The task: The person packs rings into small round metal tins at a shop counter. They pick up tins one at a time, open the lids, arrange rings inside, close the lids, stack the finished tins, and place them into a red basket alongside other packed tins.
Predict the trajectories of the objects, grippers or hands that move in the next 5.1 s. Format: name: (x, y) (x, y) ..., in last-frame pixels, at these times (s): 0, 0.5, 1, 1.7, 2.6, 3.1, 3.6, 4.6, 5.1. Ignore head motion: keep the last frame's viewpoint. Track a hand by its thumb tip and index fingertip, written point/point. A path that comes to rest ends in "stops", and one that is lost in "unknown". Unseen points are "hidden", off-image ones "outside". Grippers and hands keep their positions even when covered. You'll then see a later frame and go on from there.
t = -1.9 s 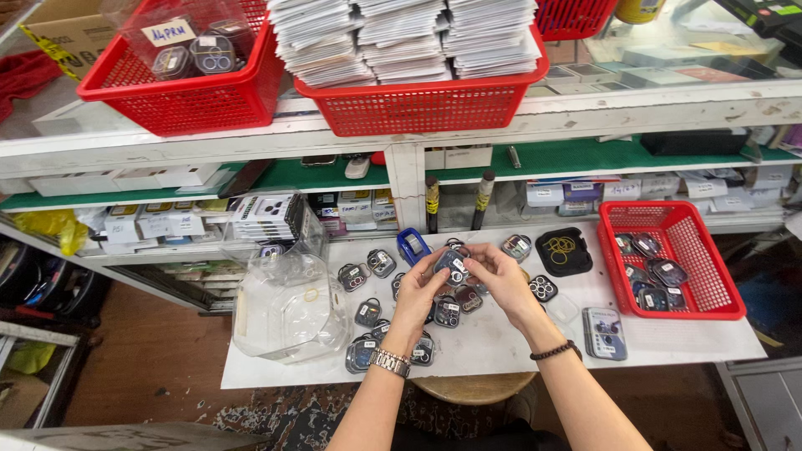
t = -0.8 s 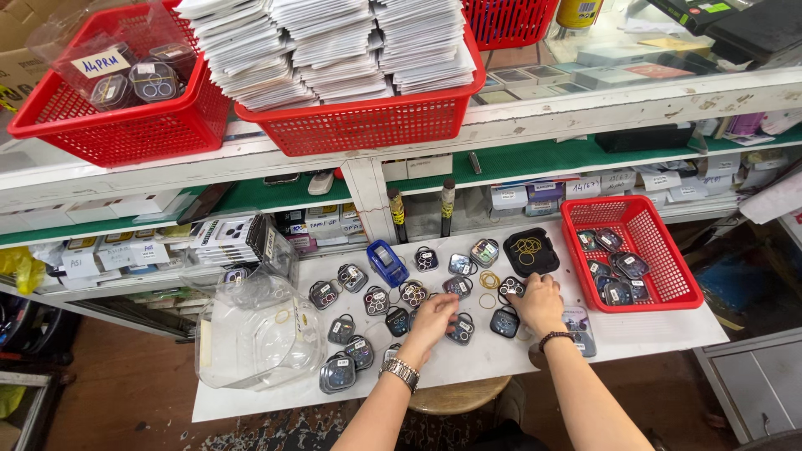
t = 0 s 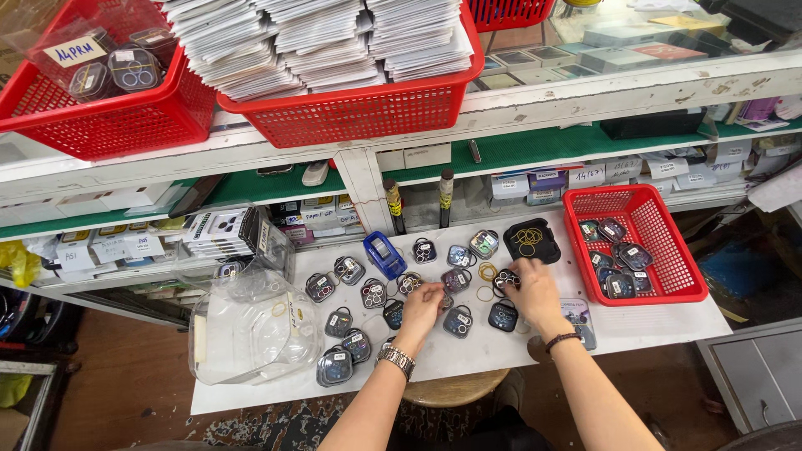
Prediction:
small dark ring tin with blue insert: (459, 322) (458, 306) (447, 265) (446, 260) (440, 258) (419, 259) (437, 259) (419, 252) (424, 257)
left hand: (444, 286)/(449, 281) (441, 292)/(445, 281) (438, 260)/(446, 240) (459, 278)/(447, 237) (442, 268)/(441, 233) (402, 252)/(441, 249) (431, 254)/(439, 242) (422, 259)/(423, 246) (430, 262)/(427, 253)
right hand: (500, 283)/(510, 265) (452, 321)/(460, 290) (457, 277)/(450, 256) (456, 273)/(447, 248) (448, 277)/(443, 248) (440, 285)/(429, 249) (454, 258)/(446, 252) (450, 259)/(452, 245) (445, 251)/(449, 248)

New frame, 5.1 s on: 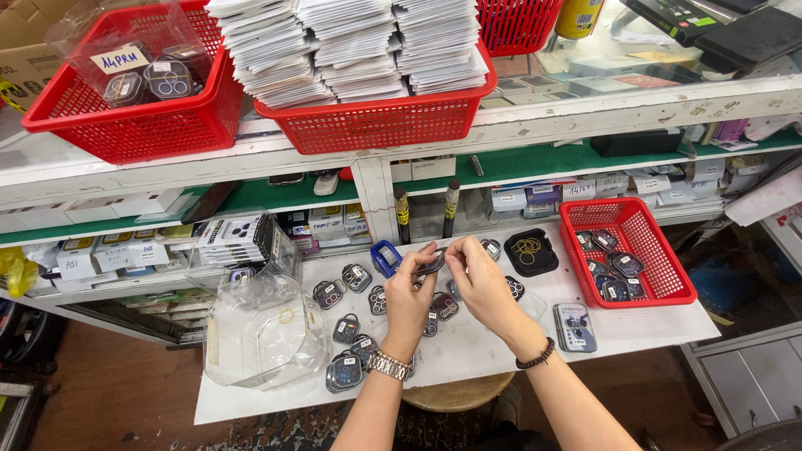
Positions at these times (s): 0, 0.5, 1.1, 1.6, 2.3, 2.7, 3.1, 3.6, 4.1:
left hand: (433, 271)/(431, 262) (431, 255)/(423, 241) (448, 276)/(444, 255) (449, 277)/(447, 256) (447, 277)/(446, 255) (449, 278)/(449, 256) (446, 279)/(442, 258) (442, 276)/(438, 259) (441, 270)/(443, 249)
right hand: (449, 260)/(453, 257) (454, 282)/(455, 294) (452, 265)/(451, 258) (455, 265)/(456, 259) (454, 266)/(454, 262) (457, 266)/(456, 261) (454, 270)/(459, 262) (452, 274)/(458, 264) (466, 260)/(468, 259)

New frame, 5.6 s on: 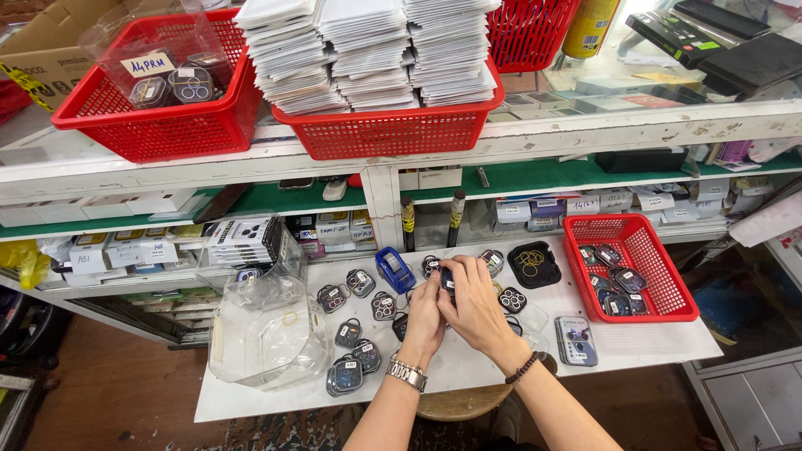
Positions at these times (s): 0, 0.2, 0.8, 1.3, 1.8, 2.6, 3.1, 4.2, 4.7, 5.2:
small dark ring tin with blue insert: (447, 281) (447, 283) (463, 275) (450, 277) (469, 288) (480, 295) (485, 287) (525, 282) (460, 336) (463, 341)
left hand: (435, 271)/(448, 280) (435, 274)/(450, 279) (461, 296)/(452, 261) (462, 296)/(451, 267) (459, 290)/(472, 280) (466, 291)/(477, 278) (484, 302)/(475, 285) (487, 295)/(481, 290) (450, 323)/(445, 316) (464, 339)/(459, 330)
right hand: (441, 293)/(445, 262) (443, 297)/(444, 265) (458, 282)/(450, 262) (458, 283)/(446, 257) (465, 266)/(466, 267) (492, 289)/(490, 279) (489, 290)/(487, 281) (526, 290)/(527, 280) (461, 332)/(463, 323) (473, 344)/(476, 326)

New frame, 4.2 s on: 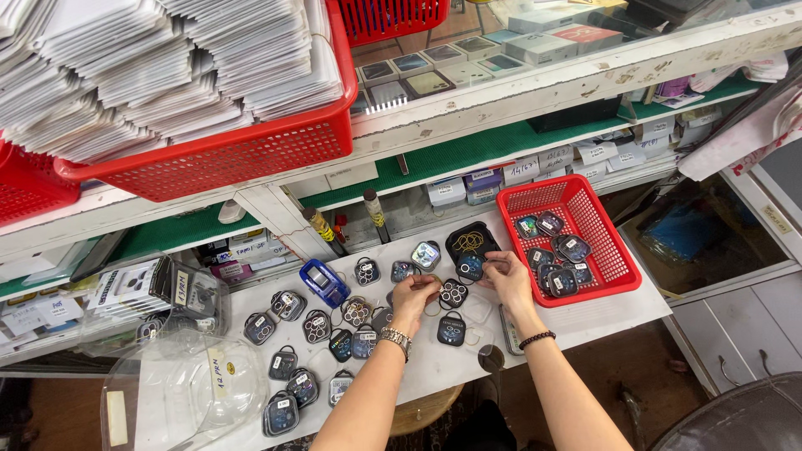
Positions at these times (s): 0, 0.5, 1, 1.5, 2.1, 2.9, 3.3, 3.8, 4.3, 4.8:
small dark ring tin with blue insert: (470, 266) (409, 336) (412, 342) (413, 342) (414, 336) stops
small black tin with silver rings: (452, 293) (452, 293) (452, 293) (452, 293) (454, 291) (435, 288) (394, 295) (364, 303) (378, 313) (358, 308)
clear tin lid with white label: hidden hidden hidden hidden (462, 284) (445, 281) (442, 276) (418, 286) stops
left hand: (443, 275)/(437, 271) (410, 310)/(404, 304) (427, 323)/(421, 316) (418, 321)/(417, 308) (431, 350)/(418, 314) (427, 277)/(433, 269) (399, 282)/(417, 275) (372, 289)/(387, 283) (396, 297)/(408, 284) (373, 294)/(386, 281)
right hand: (482, 262)/(483, 251) (423, 317)/(424, 307) (436, 327)/(437, 309) (466, 294)/(464, 286) (455, 300)/(468, 269) (448, 298)/(448, 270) (434, 279)/(440, 255) (432, 329)/(432, 317) (409, 293)/(410, 282) (444, 316)/(443, 305)

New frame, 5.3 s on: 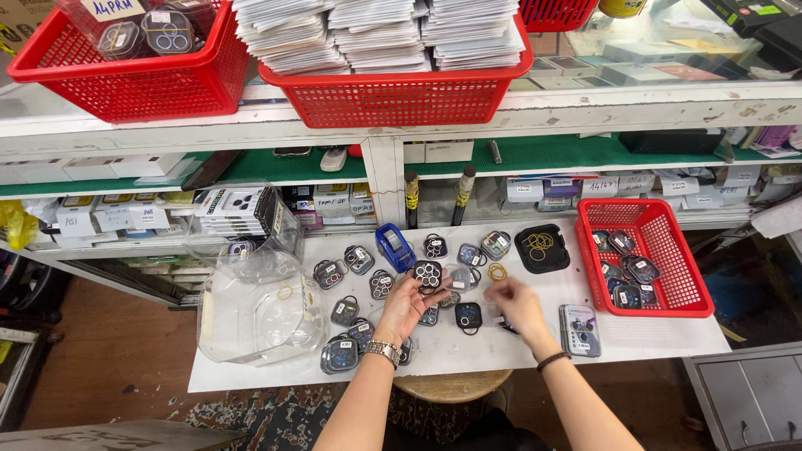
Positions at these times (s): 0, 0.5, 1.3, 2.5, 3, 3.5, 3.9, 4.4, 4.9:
small black tin with silver rings: (427, 274) (447, 283) (451, 276) (438, 279) (432, 279) (448, 286) (443, 282) (451, 278) (460, 282)
left hand: (420, 278)/(435, 265) (440, 285)/(453, 273) (446, 282)/(461, 270) (424, 271)/(443, 268) (416, 270)/(437, 270) (434, 273)/(451, 275) (429, 269)/(448, 272) (438, 271)/(455, 272) (456, 280)/(467, 276)
right hand: (483, 286)/(485, 285) (453, 276)/(456, 270) (464, 275)/(459, 261) (474, 289)/(470, 259) (463, 321)/(464, 311) (456, 273)/(457, 267) (482, 264)/(486, 258) (468, 275)/(467, 260) (467, 280)/(462, 260)

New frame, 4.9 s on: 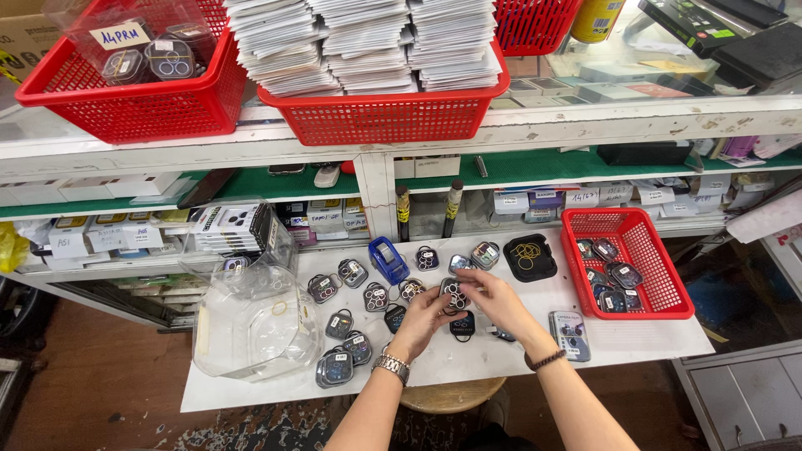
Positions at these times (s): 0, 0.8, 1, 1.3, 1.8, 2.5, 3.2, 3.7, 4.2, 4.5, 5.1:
small black tin with silver rings: (454, 294) (447, 294) (446, 292) (444, 289) (434, 288) (431, 273) (425, 259) (417, 262) (417, 265) (415, 268) (425, 278)
clear tin lid with white label: (454, 292) (447, 291) (446, 290) (444, 287) (433, 286) (431, 272) (425, 258) (417, 260) (417, 264) (415, 267) (425, 277)
left hand: (449, 292)/(460, 288) (451, 300)/(449, 290) (445, 299)/(444, 291) (443, 294)/(443, 281) (421, 289)/(426, 275) (424, 289)/(427, 274) (413, 276)/(416, 254) (408, 268)/(405, 248) (421, 270)/(421, 256) (421, 272)/(415, 258) (410, 273)/(411, 266)
right hand: (460, 292)/(455, 272) (460, 296)/(458, 285) (458, 296)/(458, 284) (456, 292)/(458, 288) (433, 299)/(440, 286) (450, 273)/(446, 275) (440, 264)/(436, 262) (428, 275)/(428, 250) (429, 282)/(425, 247) (428, 289)/(421, 254) (439, 289)/(430, 259)

